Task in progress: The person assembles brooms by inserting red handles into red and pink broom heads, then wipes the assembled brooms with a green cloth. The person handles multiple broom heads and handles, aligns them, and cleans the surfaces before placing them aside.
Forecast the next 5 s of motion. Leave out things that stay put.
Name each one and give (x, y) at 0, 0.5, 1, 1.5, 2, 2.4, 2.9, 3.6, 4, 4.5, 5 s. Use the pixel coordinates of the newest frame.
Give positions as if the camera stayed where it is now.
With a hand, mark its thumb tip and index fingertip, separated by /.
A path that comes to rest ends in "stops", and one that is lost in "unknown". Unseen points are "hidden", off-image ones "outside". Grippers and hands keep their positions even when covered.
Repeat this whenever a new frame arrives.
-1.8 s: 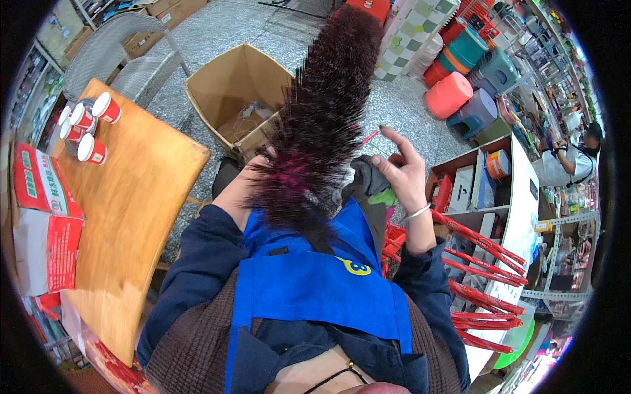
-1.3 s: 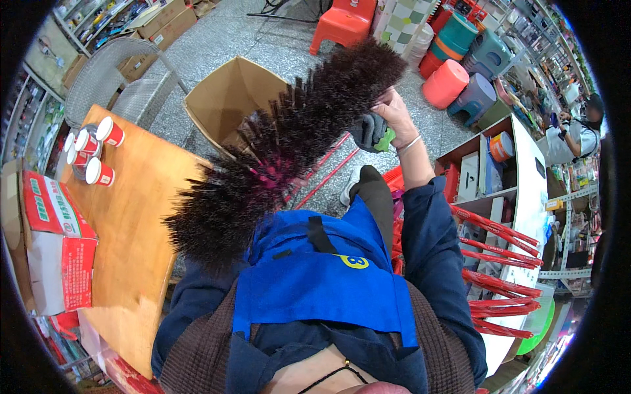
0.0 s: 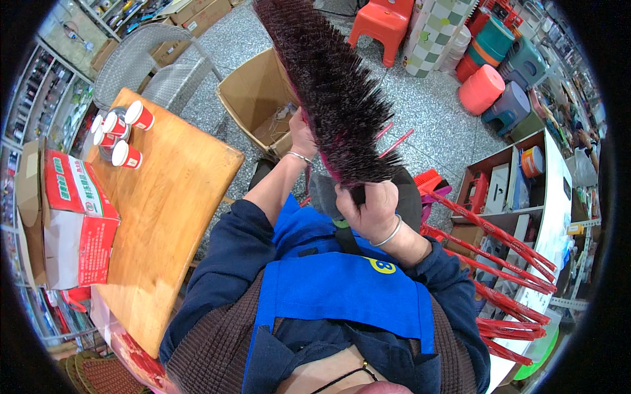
pink broom with dark bristles and red handle: (327, 103) (302, 111) (302, 107) (322, 112) (327, 101) (328, 100) (333, 101) (335, 99) (337, 99) (343, 105) (343, 111)
green and gray cloth: (331, 199) (307, 207) (339, 193) (411, 152) (400, 151) (394, 154) (387, 166) (363, 186) (354, 195) (343, 204) (330, 210)
left hand: (328, 114)/(325, 102) (328, 119)/(326, 110) (335, 133)/(334, 127) (341, 151)/(343, 140) (339, 137)/(341, 130) (339, 132)/(331, 137) (338, 129)/(336, 129) (332, 124)/(333, 120) (331, 123)/(332, 115) (332, 119)/(330, 116) (329, 117)/(330, 110)
right hand: (340, 190)/(354, 157) (311, 198)/(314, 164) (352, 177)/(343, 158) (414, 124)/(413, 104) (414, 118)/(416, 104) (414, 123)/(416, 110) (408, 140)/(415, 126) (376, 169)/(396, 154) (370, 179)/(387, 164) (353, 192)/(371, 171) (337, 205)/(368, 159)

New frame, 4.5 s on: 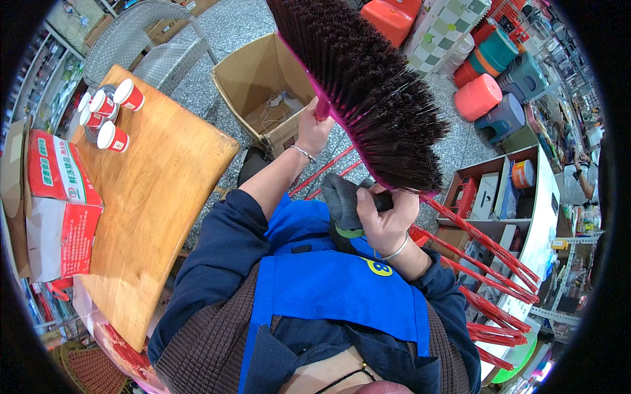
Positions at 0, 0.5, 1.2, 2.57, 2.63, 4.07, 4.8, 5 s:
pink broom with dark bristles and red handle: (350, 100) (349, 107) (312, 94) (332, 94) (332, 94) (324, 76) (330, 89) (316, 76)
green and gray cloth: (345, 205) (331, 211) (377, 192) (396, 148) (396, 148) (382, 181) (369, 115) (345, 123)
left hand: (334, 113)/(333, 110) (330, 110)/(333, 103) (330, 125)/(329, 121) (340, 121)/(334, 115) (339, 120)/(334, 114) (332, 102)/(326, 107) (350, 108)/(346, 99) (324, 99)/(328, 99)
right hand: (356, 194)/(377, 173) (339, 206)/(375, 161) (386, 166)/(404, 140) (397, 124)/(413, 109) (397, 123)/(413, 110) (405, 158)/(388, 153) (372, 106)/(386, 95) (344, 128)/(349, 109)

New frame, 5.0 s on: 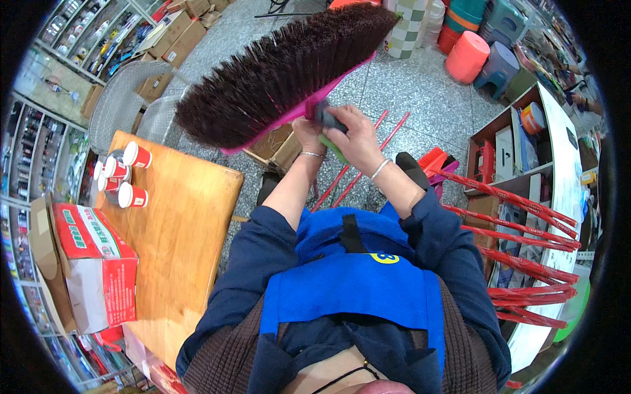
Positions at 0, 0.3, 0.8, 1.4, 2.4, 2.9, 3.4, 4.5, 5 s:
pink broom with dark bristles and red handle: (298, 91) (293, 85) (362, 103) (263, 83) (325, 98) (331, 93) outside (508, 237) (507, 224)
green and gray cloth: (330, 128) (323, 126) (253, 175) (396, 212) (402, 121) (488, 160) (519, 212) (518, 274) (519, 263)
left hand: (312, 110)/(317, 109) (321, 104)/(318, 111) (376, 119)/(363, 118) (286, 91)/(281, 93) (166, 18)/(189, 7) unknown
right hand: (331, 132)/(330, 113) (319, 129)/(324, 109) (264, 186)/(243, 164) (399, 199)/(396, 191) (366, 137)/(377, 104) (487, 165)/(494, 151) (537, 215)/(535, 168) (542, 255)/(539, 251) (546, 245)/(540, 245)

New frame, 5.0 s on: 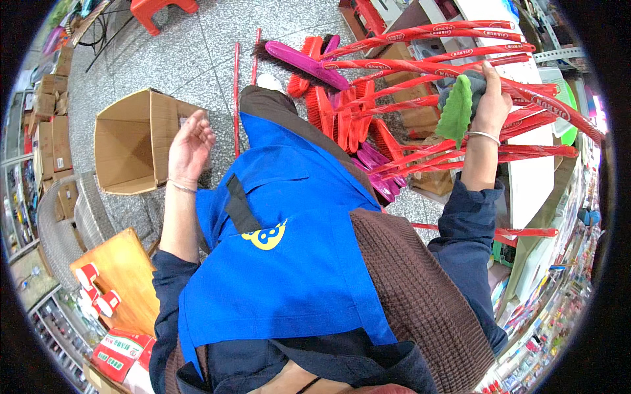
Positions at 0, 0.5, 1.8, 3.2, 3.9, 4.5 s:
pink broom with dark bristles and red handle: (409, 67) (396, 107) (392, 104) hidden hidden hidden
green and gray cloth: (458, 103) (422, 133) (404, 115) (301, 101) (288, 138) (291, 136)
open brown cardboard box: (143, 141) (143, 141) (143, 141) (143, 141) (128, 151) (136, 147)
left hand: (191, 121)/(201, 112) (204, 139)/(210, 135) (221, 179)/(224, 178) (231, 181)/(230, 179) (172, 139)/(158, 136) (182, 148)/(167, 141)
right hand: (484, 65)/(475, 67) (442, 98)/(440, 101) (416, 87)/(417, 100) (295, 65)/(281, 76) (267, 117)/(266, 129) (270, 119)/(270, 130)

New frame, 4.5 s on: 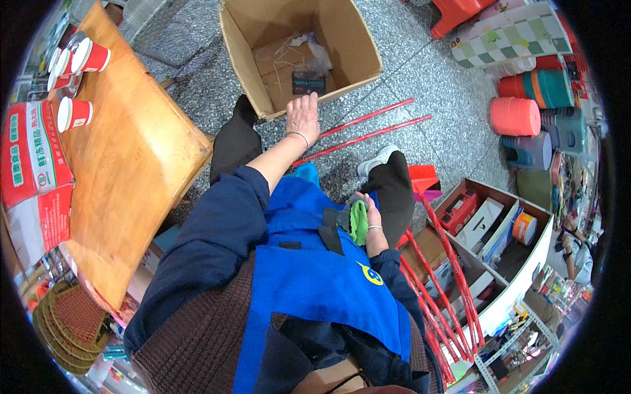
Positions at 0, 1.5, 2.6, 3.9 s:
open brown cardboard box: (299, 54) (296, 45) (293, 45) (227, 46)
left hand: (312, 114)/(315, 92) (304, 134)/(296, 110) (273, 105)/(280, 104) (301, 176)/(301, 176)
right hand: (365, 194)/(353, 193) (379, 194)/(362, 191) (380, 204)/(364, 200) (373, 202)/(357, 197)

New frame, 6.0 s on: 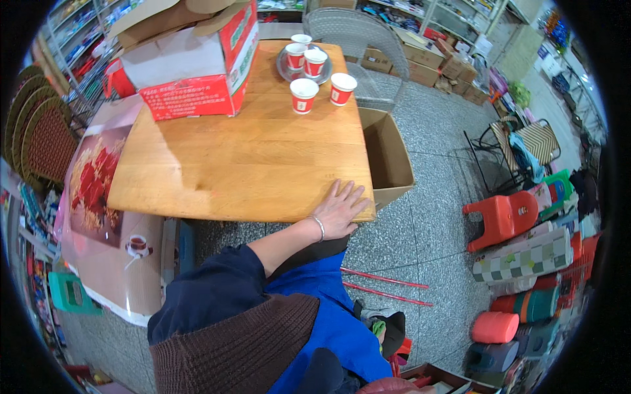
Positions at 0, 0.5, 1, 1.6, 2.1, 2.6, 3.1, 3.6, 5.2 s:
green and gray cloth: hidden hidden (353, 325) (354, 327) (353, 327) (355, 328) (347, 325) (342, 308) (364, 274)
left hand: (355, 226)/(367, 199) (345, 221)/(362, 196) (339, 205)/(359, 184) (338, 206)/(361, 186) (343, 207)/(362, 187) (354, 301)/(371, 301) (348, 292)/(356, 289) (360, 237)/(368, 225) (363, 233)/(360, 227)

